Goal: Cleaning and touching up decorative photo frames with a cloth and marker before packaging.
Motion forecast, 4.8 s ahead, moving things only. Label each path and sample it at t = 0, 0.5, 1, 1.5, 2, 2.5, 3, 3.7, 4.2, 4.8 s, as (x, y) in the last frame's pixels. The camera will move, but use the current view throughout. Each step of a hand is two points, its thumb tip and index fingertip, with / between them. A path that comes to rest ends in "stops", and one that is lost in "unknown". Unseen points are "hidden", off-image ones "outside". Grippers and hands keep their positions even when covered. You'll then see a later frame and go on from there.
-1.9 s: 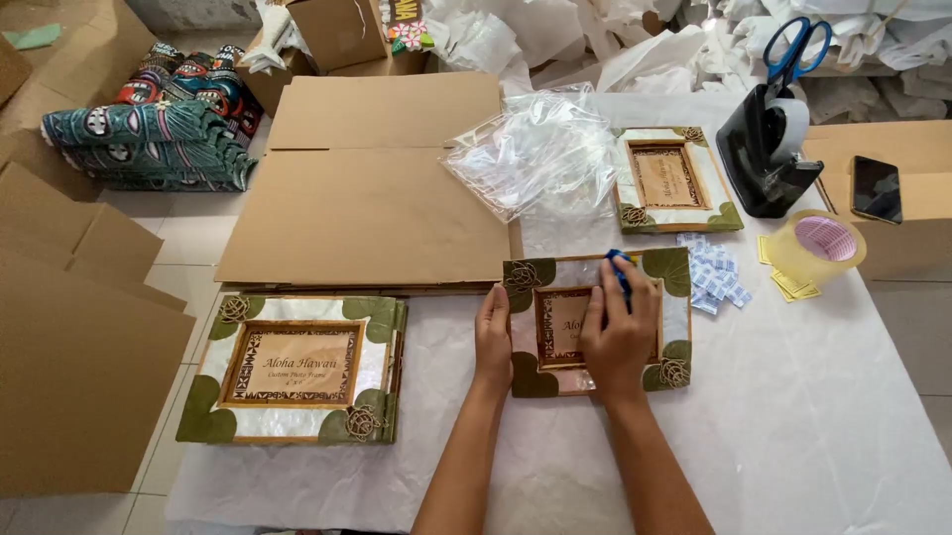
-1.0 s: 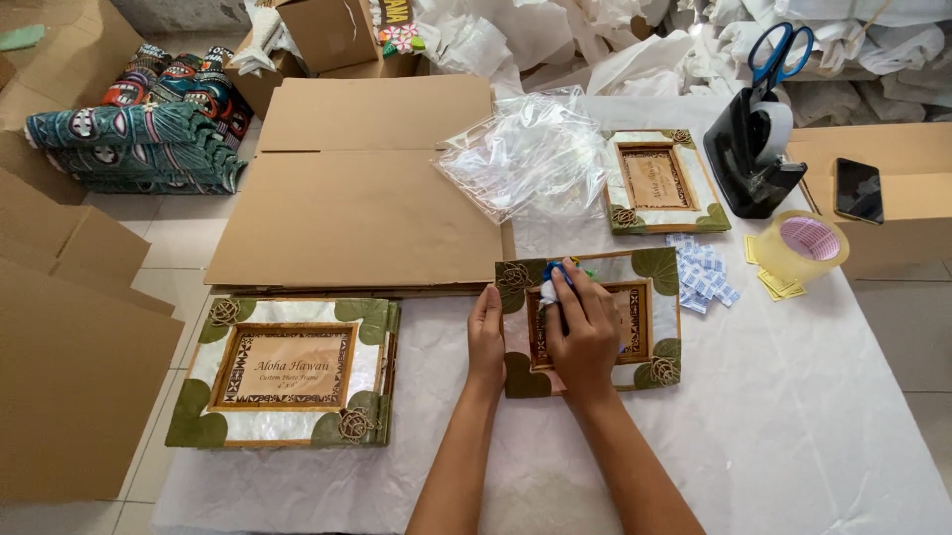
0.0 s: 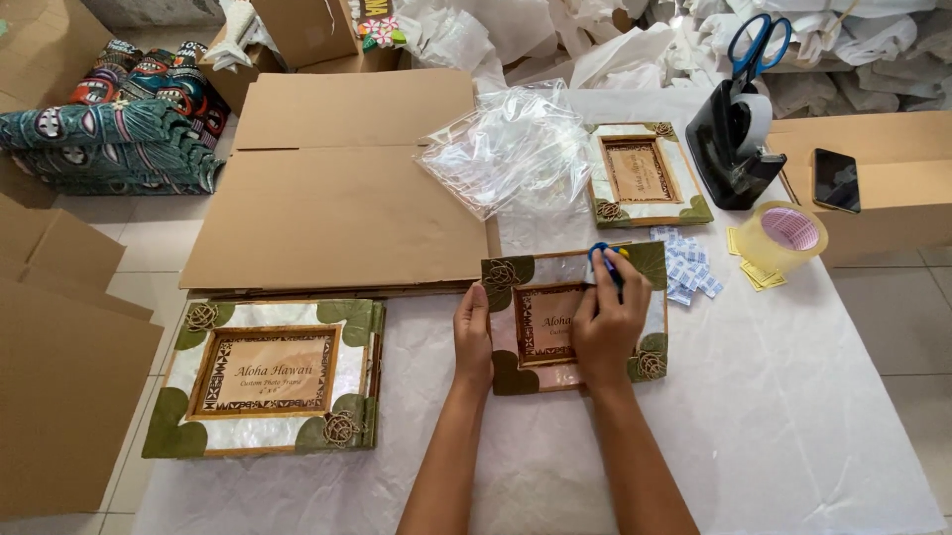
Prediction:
blue multicolored cloth: (602, 262) (551, 269) (529, 275) (609, 266) (603, 269) (550, 275) (632, 264) (570, 281) (582, 271) (548, 271)
right hand: (599, 282)/(593, 251) (544, 289)/(531, 265) (532, 296)/(514, 279) (609, 287)/(605, 257) (611, 290)/(601, 265) (556, 290)/(545, 272) (643, 286)/(635, 258) (580, 295)/(569, 279) (575, 284)/(573, 272) (546, 287)/(541, 269)

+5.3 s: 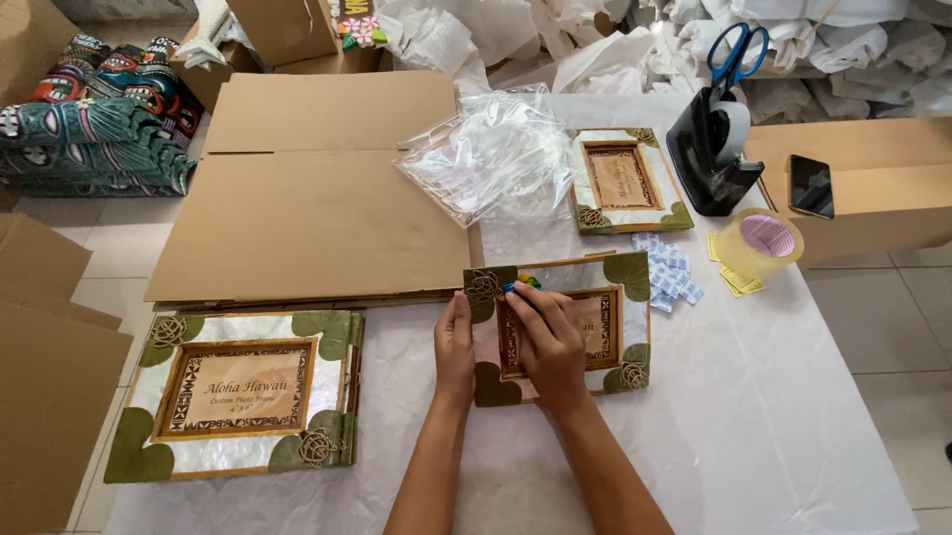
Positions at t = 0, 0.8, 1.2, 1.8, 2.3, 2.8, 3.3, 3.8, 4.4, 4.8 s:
blue multicolored cloth: (519, 287) (518, 289) (556, 279) (601, 278) (550, 285) (593, 276) (565, 282) (614, 273) (640, 274) (650, 277)
right hand: (516, 305)/(504, 292) (518, 310)/(501, 294) (556, 293)/(549, 277) (588, 288)/(595, 268) (553, 298)/(542, 285) (591, 291)/(584, 273) (566, 296)/(562, 281) (612, 288)/(607, 269) (646, 286)/(644, 264) (651, 286)/(659, 259)

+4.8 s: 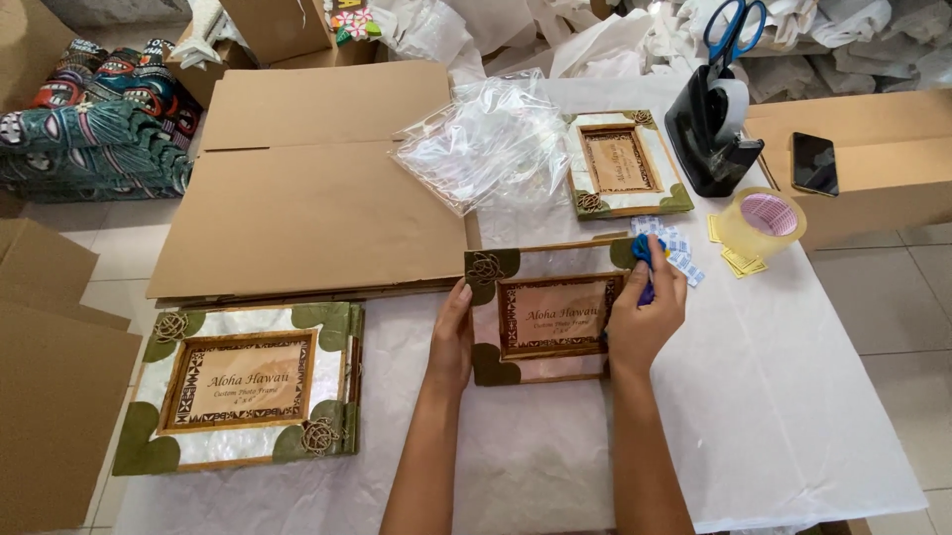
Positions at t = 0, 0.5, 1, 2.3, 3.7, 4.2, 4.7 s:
blue multicolored cloth: (644, 257) (637, 260) (645, 259) (642, 258) (586, 262) (609, 262) (567, 264)
left hand: (467, 286)/(465, 275) (462, 290)/(484, 280) (460, 292)/(483, 282) (461, 290)/(474, 276) (466, 292)/(476, 280) (466, 290)/(484, 281) (458, 296)/(476, 288)
right hand: (645, 266)/(652, 238) (630, 266)/(635, 239) (645, 264)/(645, 245) (648, 270)/(645, 248) (583, 275)/(579, 259) (610, 264)/(612, 251) (562, 277)/(560, 260)

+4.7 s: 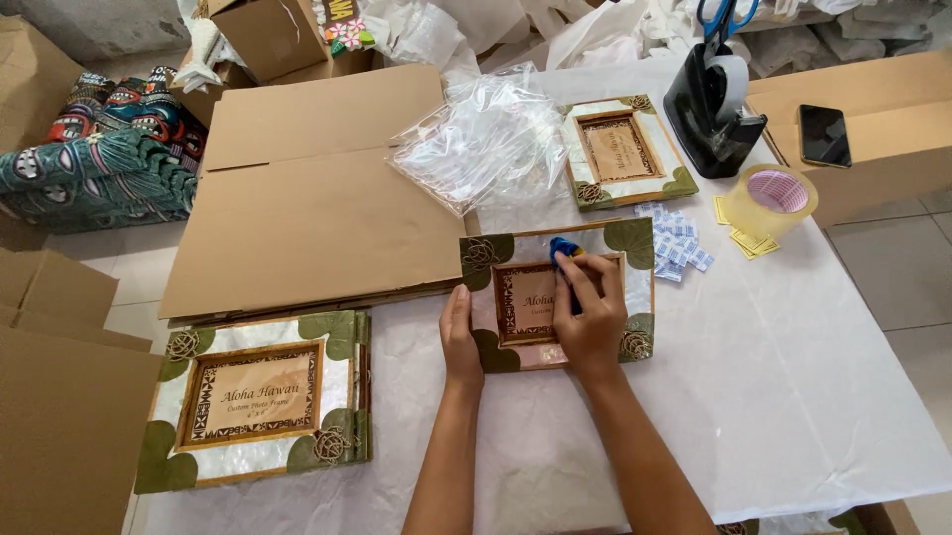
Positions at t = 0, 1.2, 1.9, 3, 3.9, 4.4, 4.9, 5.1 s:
blue multicolored cloth: (565, 256) (555, 259) (519, 270) (534, 316) (477, 327) (482, 315) (475, 337) (476, 343)
left hand: (460, 295)/(478, 286) (464, 284)/(483, 276) (467, 285)/(487, 275) (444, 295)/(477, 287) (435, 288)/(472, 274) stops
right hand: (561, 269)/(557, 253) (553, 274)/(557, 251) (521, 287)/(514, 263) (484, 328)/(461, 318) (484, 338)/(472, 332) (490, 330)/(477, 319) (485, 353)/(476, 348) (486, 356)/(475, 352)

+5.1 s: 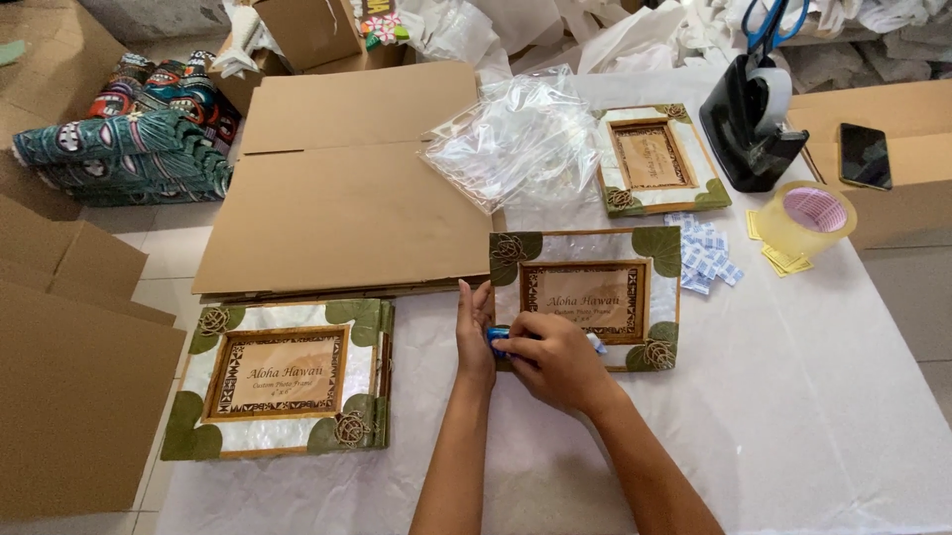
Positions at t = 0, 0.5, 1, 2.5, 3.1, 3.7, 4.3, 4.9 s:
blue multicolored cloth: (501, 339) (503, 337) (501, 362) (523, 346) (528, 365) (600, 347) (610, 334) (564, 338)
left hand: (461, 284)/(500, 273) (462, 284)/(499, 273) (470, 283)/(499, 273) (483, 286)/(495, 274) stops
right hand: (511, 352)/(500, 347) (511, 350)/(503, 347) (513, 377)/(508, 376) (528, 354)/(515, 346) (529, 372)/(520, 365) (598, 356)/(597, 335) (608, 351)/(609, 323) (563, 356)/(552, 333)

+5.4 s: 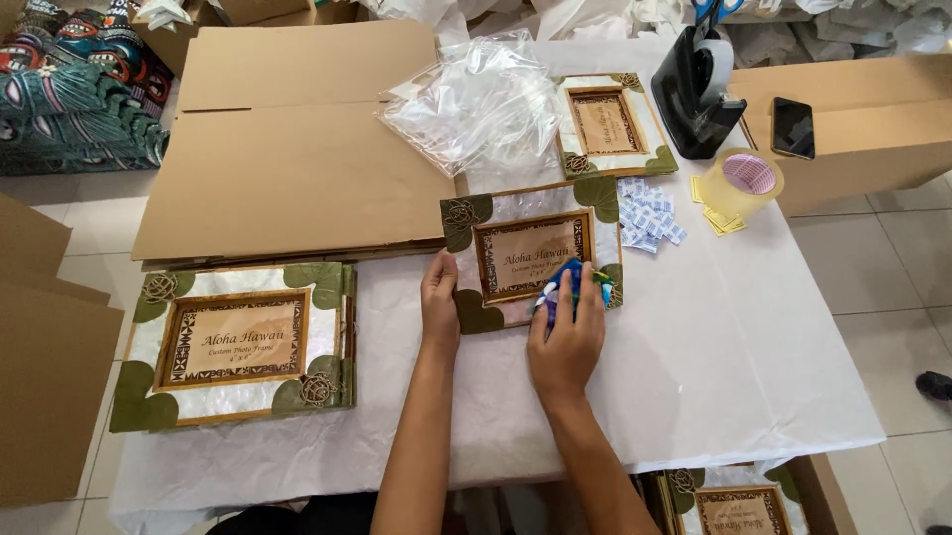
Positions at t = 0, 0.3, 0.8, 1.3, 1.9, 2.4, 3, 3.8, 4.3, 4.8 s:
blue multicolored cloth: (567, 288) (554, 292) (522, 303) (562, 290) (522, 298) (602, 297) (561, 294) (596, 294) stops
left hand: (445, 252)/(457, 237) (446, 251)/(457, 236) (449, 252)/(460, 237) (449, 254)/(461, 242) (449, 250)/(461, 236) (447, 255)/(459, 243) (448, 257)/(451, 243) (443, 260)/(463, 270) stops
right hand: (548, 305)/(564, 270) (520, 307)/(547, 269) (481, 332)/(481, 287) (516, 307)/(547, 267) (477, 332)/(485, 283) (555, 300)/(607, 274) (513, 314)/(547, 273) (552, 300)/(595, 268) (557, 299)/(602, 266) (559, 299)/(604, 263)

